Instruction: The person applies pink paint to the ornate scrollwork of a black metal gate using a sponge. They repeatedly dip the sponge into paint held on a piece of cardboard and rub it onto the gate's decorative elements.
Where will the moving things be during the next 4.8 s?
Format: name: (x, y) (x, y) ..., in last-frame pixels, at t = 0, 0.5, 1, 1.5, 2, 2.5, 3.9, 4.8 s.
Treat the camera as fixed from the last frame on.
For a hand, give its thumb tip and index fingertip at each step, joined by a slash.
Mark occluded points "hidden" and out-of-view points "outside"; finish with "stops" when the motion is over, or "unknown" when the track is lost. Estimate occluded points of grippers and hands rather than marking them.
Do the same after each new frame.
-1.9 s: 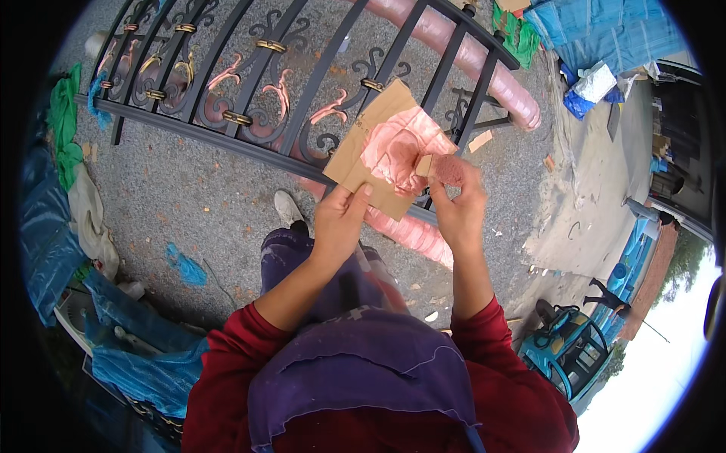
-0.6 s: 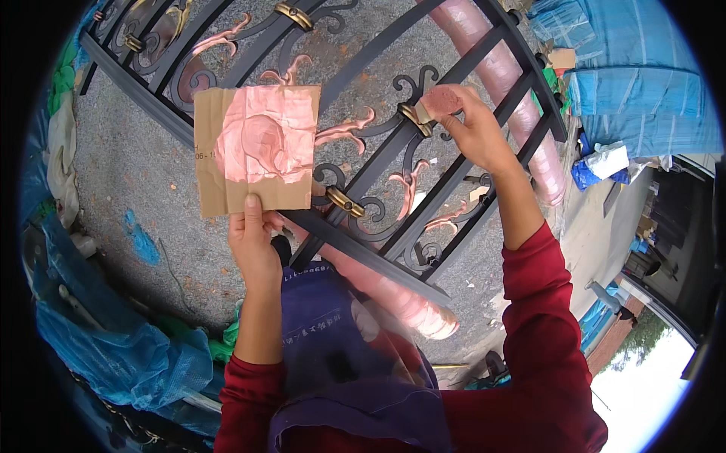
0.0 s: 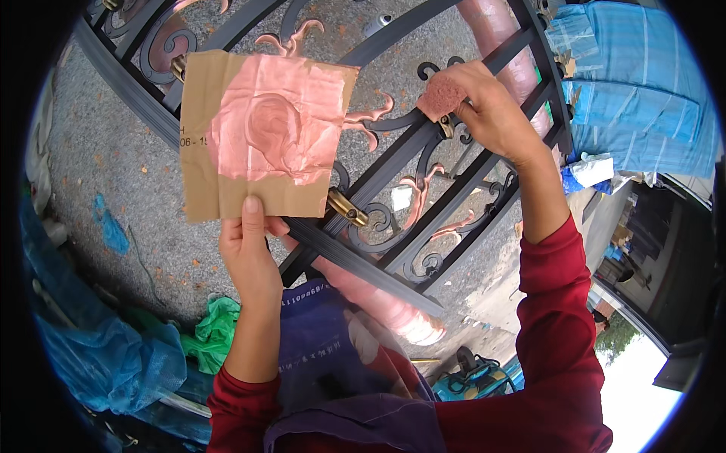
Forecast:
cardboard palette with pink paint: (264, 136) (256, 142) (253, 143) (253, 140) (251, 140) (251, 140) (306, 158) (280, 164)
paint-stained yellow sponge: (442, 96) (453, 93) (476, 98) (463, 90) (439, 100) (466, 104) (491, 175) (475, 143)
left hand: (246, 198)/(263, 197) (241, 202)/(255, 193) (240, 204)/(254, 195) (240, 204)/(254, 200) (236, 204)/(248, 194) (237, 205)/(250, 194) (291, 220)/(303, 217) (268, 225)/(279, 220)
right hand: (453, 104)/(440, 88) (462, 103)/(449, 81) (473, 107)/(465, 84) (468, 98)/(458, 77) (463, 105)/(443, 86) (471, 106)/(463, 86) (474, 186)/(482, 157) (479, 143)/(470, 121)

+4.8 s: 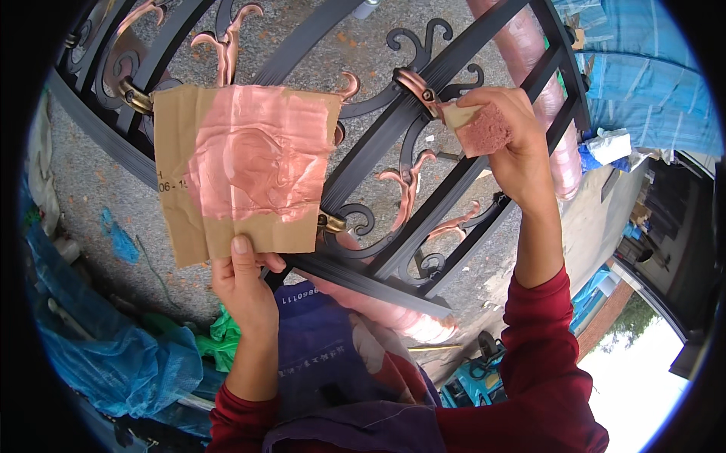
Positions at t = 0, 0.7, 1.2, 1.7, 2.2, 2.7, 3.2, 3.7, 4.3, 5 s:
cardboard palette with pink paint: (246, 170) (242, 171) (238, 172) (237, 168) (232, 168) (231, 169) (232, 169) (240, 170) (246, 169) (232, 175)
paint-stained yellow sponge: (475, 126) (465, 99) (475, 148) (487, 128) (471, 130) (474, 148) (477, 145) (483, 92) (468, 63) (494, 109)
right hand: (481, 124)/(466, 98) (471, 105)/(459, 81) (477, 148)/(468, 123) (470, 137)/(480, 107) (468, 135)/(468, 110) (462, 154)/(473, 126) (465, 151)/(477, 125) (469, 110)/(476, 78) (464, 82)/(460, 51) (483, 117)/(488, 90)

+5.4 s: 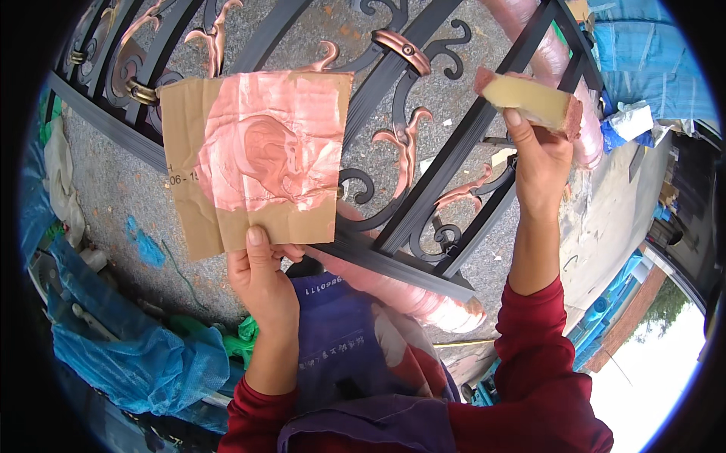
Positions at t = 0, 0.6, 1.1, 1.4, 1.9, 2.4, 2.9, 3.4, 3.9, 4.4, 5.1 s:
cardboard palette with pink paint: (254, 160) (299, 200) (232, 226) (188, 240) (190, 248) (194, 249) (193, 248) (194, 245) (195, 246) stops
paint-stained yellow sponge: (529, 102) (377, 251) (372, 246) (364, 164) (301, 150) (311, 165) (318, 114) (315, 127) (342, 143) (350, 179) (299, 156)
left hand: (251, 229)/(268, 217) (286, 266)/(304, 260) (230, 282)/(247, 274) (196, 287)/(211, 280) (202, 291)/(218, 287) (205, 292)/(222, 291) (205, 291)/(217, 281) (203, 288)/(219, 286) (203, 289)/(218, 283) (205, 291)/(217, 282) (207, 293)/(223, 289)
right hand: (501, 111)/(512, 87) (373, 258)/(369, 228) (359, 259)/(357, 230) (359, 176)/(347, 148) (317, 155)/(286, 148) (329, 157)/(298, 148) (331, 134)/(305, 110) (333, 139)/(300, 117) (351, 153)/(332, 128) (359, 173)/(324, 164) (321, 155)/(288, 143)

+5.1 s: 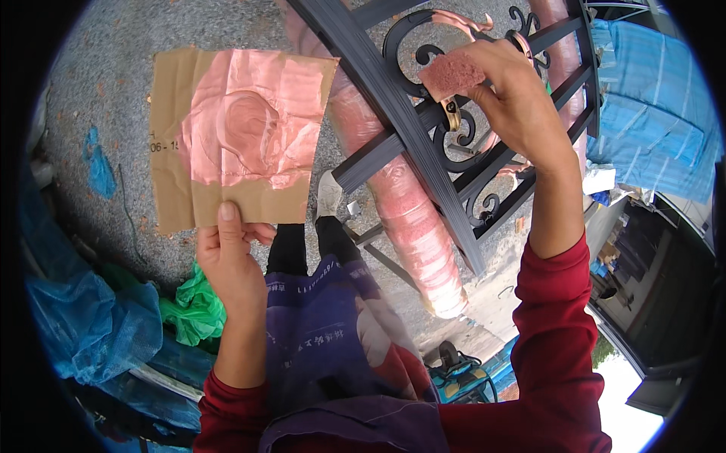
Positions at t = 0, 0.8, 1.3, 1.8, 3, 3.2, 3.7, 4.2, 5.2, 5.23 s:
cardboard palette with pink paint: (238, 137) (384, 143) (353, 158) (293, 178) (296, 170) (300, 167) (293, 169) stops
paint-stained yellow sponge: (451, 75) (465, 189) (505, 168) (478, 135) (500, 134) (482, 130) (492, 139) (496, 127) (493, 86) (485, 85)
left hand: (224, 205)/(244, 206) (372, 212)/(379, 205) (344, 226)/(353, 217) (293, 244)/(305, 235) (295, 239)/(302, 225) (298, 238)/(304, 224) (293, 238)/(298, 224) stops
right hand: (471, 84)/(455, 59) (453, 203)/(463, 165) (483, 189)/(494, 158) (481, 136)/(476, 114) (484, 140)/(496, 117) (482, 133)/(480, 111) (486, 140)/(485, 118) (486, 132)/(489, 109) (486, 95)/(483, 75) (483, 94)/(480, 75)

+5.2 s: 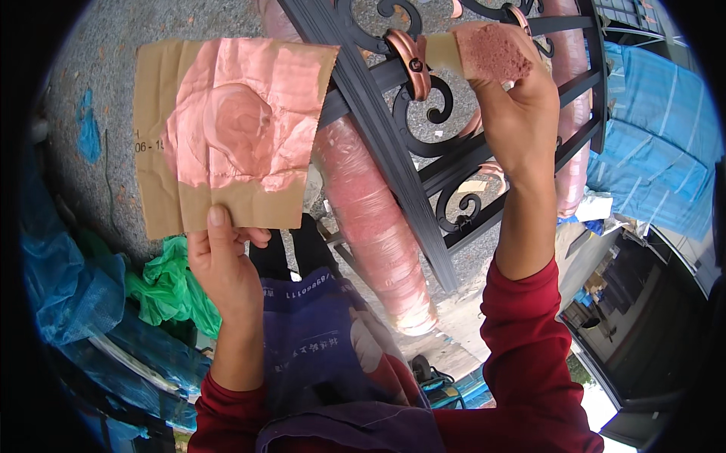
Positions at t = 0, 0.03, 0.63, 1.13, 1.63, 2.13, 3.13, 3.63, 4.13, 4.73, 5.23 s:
cardboard palette with pink paint: (229, 135) (231, 134) (220, 146) (209, 151) (208, 150) (216, 142) (215, 142) (216, 138) (217, 139) (216, 130) (205, 110)
paint-stained yellow sponge: (476, 52) (466, 51) (460, 66) (483, 19) (492, 70) (493, 64) outside (458, 44) (495, 54) (530, 106) (496, 144)
left hand: (213, 210)/(229, 199) (213, 210)/(229, 198) (206, 220)/(223, 208) (199, 222)/(218, 221) (199, 222)/(214, 208) (205, 217)/(222, 210) (205, 216)/(220, 202) (203, 212)/(221, 203) (204, 212)/(221, 200) (204, 206)/(219, 198) (186, 201)/(205, 188)
right hand: (468, 64)/(463, 37) (463, 62)/(459, 36) (464, 77)/(452, 47) (468, 49)/(475, 23) (471, 97)/(485, 67) (475, 82)/(484, 57) (440, 27)/(442, 1) (456, 67)/(459, 31) (475, 78)/(486, 47) (521, 116)/(513, 101) (476, 171)/(487, 158)

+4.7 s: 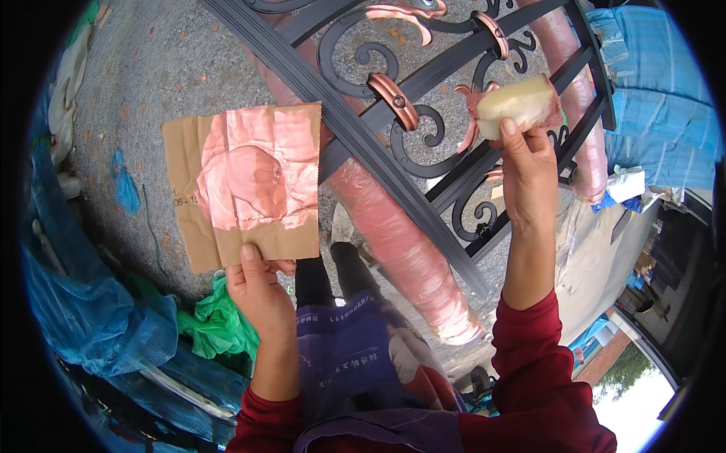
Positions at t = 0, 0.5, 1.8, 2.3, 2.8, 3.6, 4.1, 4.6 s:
cardboard palette with pink paint: (245, 185) (232, 172) (189, 113) (150, 44) (185, 22) (133, 82) (134, 87) (133, 92)
paint-stained yellow sponge: (516, 108) (493, 151) (423, 221) (269, 39) outside outside outside outside
left hand: (245, 248)/(258, 240) (229, 245)/(243, 234) (173, 186)/(194, 177) (119, 105)/(143, 110) (156, 83)/(176, 82) (116, 129)/(134, 126) (116, 136)/(136, 131) (117, 142)/(135, 137)
right hand: (507, 121)/(501, 106) (477, 182)/(488, 166) (397, 247)/(414, 204) (232, 73)/(266, 24) (227, 14)/outside outside outside outside

